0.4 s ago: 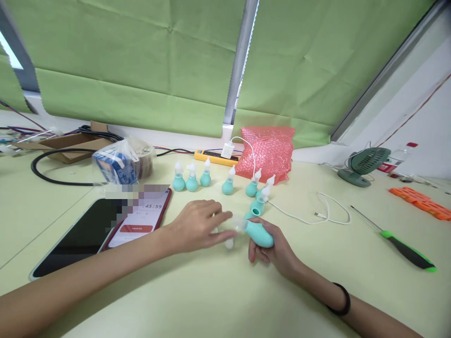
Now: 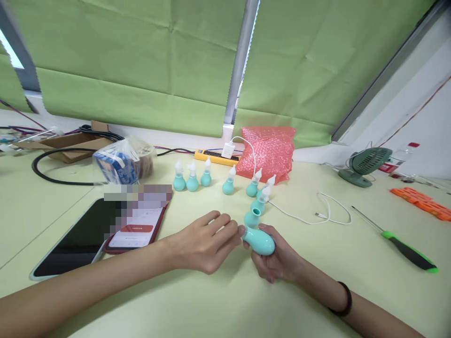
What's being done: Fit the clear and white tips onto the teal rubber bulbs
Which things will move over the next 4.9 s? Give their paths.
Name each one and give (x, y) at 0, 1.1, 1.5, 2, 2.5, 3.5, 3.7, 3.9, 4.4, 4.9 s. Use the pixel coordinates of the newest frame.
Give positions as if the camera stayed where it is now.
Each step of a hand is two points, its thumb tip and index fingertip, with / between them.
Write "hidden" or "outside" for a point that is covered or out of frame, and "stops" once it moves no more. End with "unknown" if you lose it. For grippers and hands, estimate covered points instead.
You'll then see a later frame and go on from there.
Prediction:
teal rubber bulb: (259, 241) (259, 244) (259, 244) (262, 234) (258, 240) (261, 309) (265, 287) (267, 259) (265, 242) (262, 241)
clear plastic collar: (242, 233) (241, 225) (241, 225) (249, 218) (244, 224) (237, 275) (216, 219) (219, 216) (218, 222) (217, 224)
left hand: (234, 242)/(241, 234) (231, 247)/(232, 239) (231, 241)/(234, 233) (219, 215)/(217, 222) (229, 214)/(228, 217) (254, 246)/(223, 280) (237, 218)/(216, 232) (225, 219)/(221, 212) (220, 218)/(224, 216) (201, 180)/(209, 166)
right hand: (257, 227)/(246, 251) (260, 228)/(244, 249) (258, 229)/(245, 249) (265, 219)/(251, 234) (258, 235)/(249, 239) (249, 326)/(257, 327) (251, 298)/(251, 291) (253, 261)/(253, 260) (254, 234)/(259, 240) (255, 227)/(260, 234)

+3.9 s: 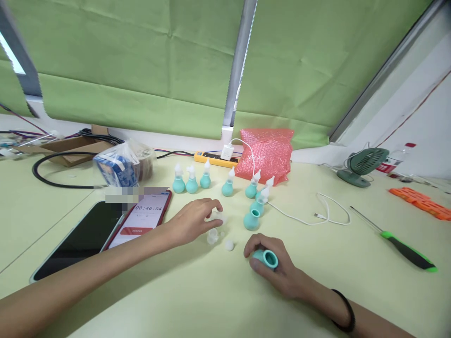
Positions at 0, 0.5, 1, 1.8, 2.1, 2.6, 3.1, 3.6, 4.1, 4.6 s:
teal rubber bulb: (265, 259) (264, 243) (261, 242) (260, 243) (261, 242) (260, 245) hidden hidden hidden hidden
teal rubber bulb: (179, 186) (179, 186) (179, 186) (179, 186) (178, 190) (191, 184) (255, 276) (267, 272) (264, 269) (260, 271)
teal rubber bulb: (192, 186) (192, 186) (192, 186) (192, 186) (190, 187) (209, 180) (279, 257) (280, 246) (280, 247) (286, 260)
white pointed tip: (178, 169) (178, 169) hidden hidden hidden (184, 164) (227, 237) (223, 241) hidden hidden
white pointed tip: (192, 169) (192, 169) hidden hidden (187, 171) (193, 163) (242, 238) (237, 232) (238, 231) (234, 231)
clear plastic collar: (178, 176) (178, 176) hidden hidden hidden (188, 172) (212, 208) (241, 253) stops
clear plastic collar: (192, 176) (192, 176) hidden hidden (189, 177) (201, 170) (258, 249) (254, 238) (253, 236) (252, 240)
left hand: (224, 220)/(220, 214) (220, 219)/(223, 217) (200, 183)/(208, 169) (190, 176)/(191, 176) (188, 177)/(192, 166) (195, 167)/(193, 159) (251, 249)/(241, 238) (249, 240)/(236, 230) (243, 239)/(245, 226) (240, 241)/(244, 225)
right hand: (252, 261)/(252, 261) (252, 236)/(257, 241) (254, 228)/(259, 235) (251, 233)/(255, 236) (251, 233)/(255, 236) (259, 233)/(264, 219) (301, 273)/(255, 239) (263, 258)/(263, 234) (259, 251)/(261, 234) (259, 257)/(267, 240)

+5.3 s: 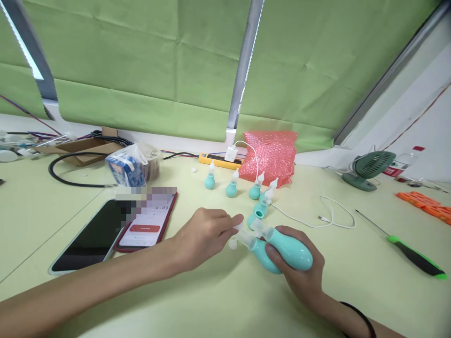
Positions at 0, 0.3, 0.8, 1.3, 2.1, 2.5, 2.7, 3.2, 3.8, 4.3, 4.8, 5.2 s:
teal rubber bulb: (266, 256) (268, 252) (263, 255) (261, 271) (265, 266) (265, 269) (265, 272) (266, 274) (266, 276) (267, 283) (267, 285) (269, 277)
teal rubber bulb: (290, 250) (296, 248) (288, 249) (278, 250) (270, 240) (268, 241) (267, 242) (270, 245) (270, 247) (273, 253) (276, 255) (275, 249)
white pointed tip: (236, 232) (217, 223) (199, 214) hidden hidden (199, 215) stops
white pointed tip: (215, 212) (208, 207) (206, 215) hidden hidden (207, 216) stops
clear plastic collar: (247, 240) (252, 234) (245, 239) (245, 244) (245, 254) (245, 257) hidden hidden hidden hidden hidden hidden
clear plastic collar: (261, 229) (267, 226) (259, 230) (249, 241) (249, 236) hidden hidden hidden hidden (246, 241) (247, 240) (249, 237)
left hand: (238, 231)/(247, 224) (205, 210)/(214, 207) (197, 216)/(208, 207) (251, 256)/(254, 237) (246, 246)/(254, 234) (241, 243)/(248, 241) (237, 261)/(243, 254) (242, 255)/(244, 249) (238, 255)/(235, 261) (242, 275)/(239, 264) (244, 270)/(246, 254) (244, 255)/(250, 244)
right hand: (268, 248)/(276, 234) (271, 244)/(280, 232) (265, 248)/(272, 235) (260, 259)/(261, 240) (263, 246)/(263, 229) (261, 247)/(260, 234) (260, 249)/(260, 237) (261, 251)/(265, 241) (259, 254)/(266, 242) (261, 261)/(270, 244) (261, 263)/(274, 249) (264, 256)/(275, 244)

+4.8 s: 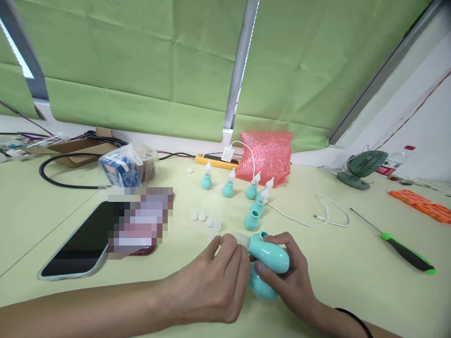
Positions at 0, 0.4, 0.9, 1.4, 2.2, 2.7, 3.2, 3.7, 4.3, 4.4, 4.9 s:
teal rubber bulb: (262, 284) (263, 277) (263, 276) (264, 273) (266, 261) (262, 261) (256, 261) (257, 268) (257, 264) (258, 265) (257, 261)
teal rubber bulb: (271, 254) (270, 248) (269, 247) (274, 246) (277, 238) (274, 240) (275, 245) (272, 248) (276, 247) stops
clear plastic collar: hidden hidden hidden (244, 259) (244, 243) (243, 242) (238, 238) (239, 245) hidden hidden hidden
clear plastic collar: (242, 240) (244, 237) (244, 237) (249, 236) (252, 225) (249, 229) (255, 221) (252, 238) (252, 228) stops
left hand: (238, 270)/(241, 255) (238, 255)/(244, 244) (231, 266)/(236, 260) (240, 246)/(241, 245) (208, 215)/(210, 222) (218, 210)/(222, 212) (248, 248)/(249, 245) (241, 250)/(253, 243) (225, 263)/(241, 249) (228, 263)/(239, 253) (236, 239)/(245, 231)
right hand: (256, 263)/(269, 248) (259, 255)/(270, 243) (259, 255)/(267, 242) (262, 253)/(273, 240) (266, 242)/(274, 229) (263, 244)/(273, 230) (263, 249)/(274, 236) (263, 258)/(271, 240) (262, 250)/(272, 240) (262, 249)/(273, 240) (261, 248)/(276, 240)

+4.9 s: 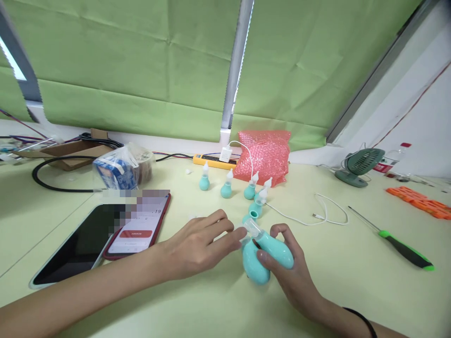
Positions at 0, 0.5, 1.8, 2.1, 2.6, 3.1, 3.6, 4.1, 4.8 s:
teal rubber bulb: (255, 264) (253, 266) (258, 257) (254, 258) (250, 290) (252, 308) (250, 323) (246, 318) (241, 310)
teal rubber bulb: (276, 251) (274, 253) (280, 245) (276, 247) (271, 267) (269, 274) (264, 285) (275, 304) (260, 281)
clear plastic collar: hidden hidden (246, 230) (242, 233) (238, 250) (234, 271) (232, 281) stops
clear plastic collar: (252, 228) (250, 232) (257, 225) (253, 228) (242, 255) (245, 266) (242, 278) (247, 311) (247, 273)
left hand: (233, 242)/(243, 234) (230, 261)/(228, 255) (220, 228)/(221, 233) (222, 225)/(226, 230) (256, 271)/(237, 270) (252, 279)/(241, 272) (248, 286)/(233, 289) (257, 335)/(243, 334) (253, 278)/(236, 277)
right hand: (259, 250)/(275, 242) (255, 254)/(274, 245) (262, 248)/(279, 239) (257, 248)/(275, 240) (251, 279)/(264, 256) (254, 281)/(253, 262) (251, 296)/(251, 268) outside/(263, 325) (244, 313)/(239, 268)

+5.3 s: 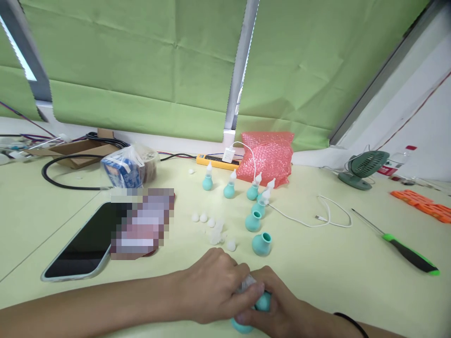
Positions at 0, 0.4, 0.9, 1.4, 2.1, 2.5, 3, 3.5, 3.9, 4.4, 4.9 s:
teal rubber bulb: (243, 324) (241, 329) (248, 312) (249, 310) (266, 282) (281, 210) (268, 217) (273, 223) stops
teal rubber bulb: (263, 300) (264, 327) (270, 305) (270, 303) (289, 283) (296, 221) (281, 219) (290, 221) (291, 224) (295, 217) (290, 218)
teal bulb with white tip: (207, 180) (207, 180) (207, 180) (207, 180) (207, 180) (207, 180) (207, 180) (207, 180) (214, 188) (226, 202) (245, 226)
teal bulb with white tip: (229, 189) (229, 189) (229, 189) (229, 189) (229, 189) (229, 189) (229, 189) (229, 189) (229, 189) (225, 176) (262, 229)
clear plastic collar: (235, 291) (231, 304) hidden hidden (206, 212) hidden hidden hidden (201, 211) (201, 211) hidden
clear plastic collar: (248, 284) (252, 291) (209, 212) (213, 198) (214, 212) (214, 212) (214, 212) (214, 212) (214, 212) (214, 212) hidden
left hand: (259, 287)/(237, 293) (259, 266)/(244, 303) (217, 216)/(198, 220) (214, 201)/(210, 194) (208, 204)/(210, 207) (213, 202)/(212, 201) (217, 205)/(212, 204) (214, 195)/(216, 178) (237, 188)/(234, 165) (226, 166)/(222, 169) (276, 232)/(258, 236)
right hand: (241, 320)/(242, 299) outside/(234, 333) outside/(240, 305) outside/(241, 304) (269, 299)/(260, 269) (280, 208)/(282, 211) (266, 216)/(266, 213) (272, 226)/(268, 217) (273, 231)/(266, 217) (289, 200)/(280, 211) (299, 204)/(300, 201)

